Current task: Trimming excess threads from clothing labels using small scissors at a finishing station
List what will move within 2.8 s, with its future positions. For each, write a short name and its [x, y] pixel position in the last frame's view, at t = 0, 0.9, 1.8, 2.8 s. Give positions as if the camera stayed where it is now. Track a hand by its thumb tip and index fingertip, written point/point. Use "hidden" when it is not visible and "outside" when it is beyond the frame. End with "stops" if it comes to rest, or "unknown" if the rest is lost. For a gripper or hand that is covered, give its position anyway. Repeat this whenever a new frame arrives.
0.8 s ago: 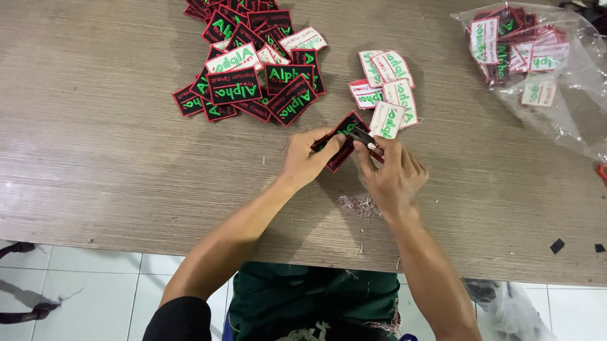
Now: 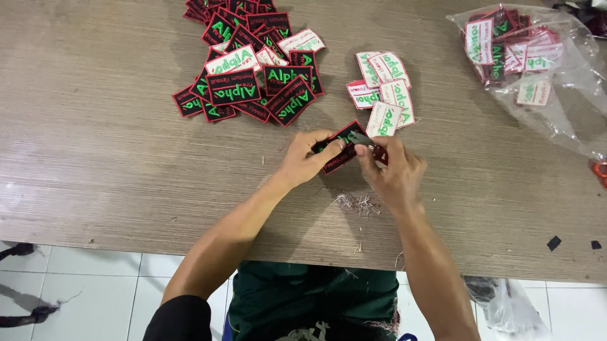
black Alpha label with red border: [341, 147] [342, 143] [368, 126] [510, 58]
small black thread snips: [366, 143] [372, 137] [413, 129] [557, 69]
clump of thread scraps: [357, 203] [357, 203] [357, 203] [368, 246]
left hand: [340, 140]/[343, 145] [339, 140]/[343, 138] [339, 152]/[344, 140] [386, 249]/[428, 273]
right hand: [360, 145]/[375, 142] [367, 139]/[376, 142] [394, 125]/[392, 130] [530, 66]/[487, 112]

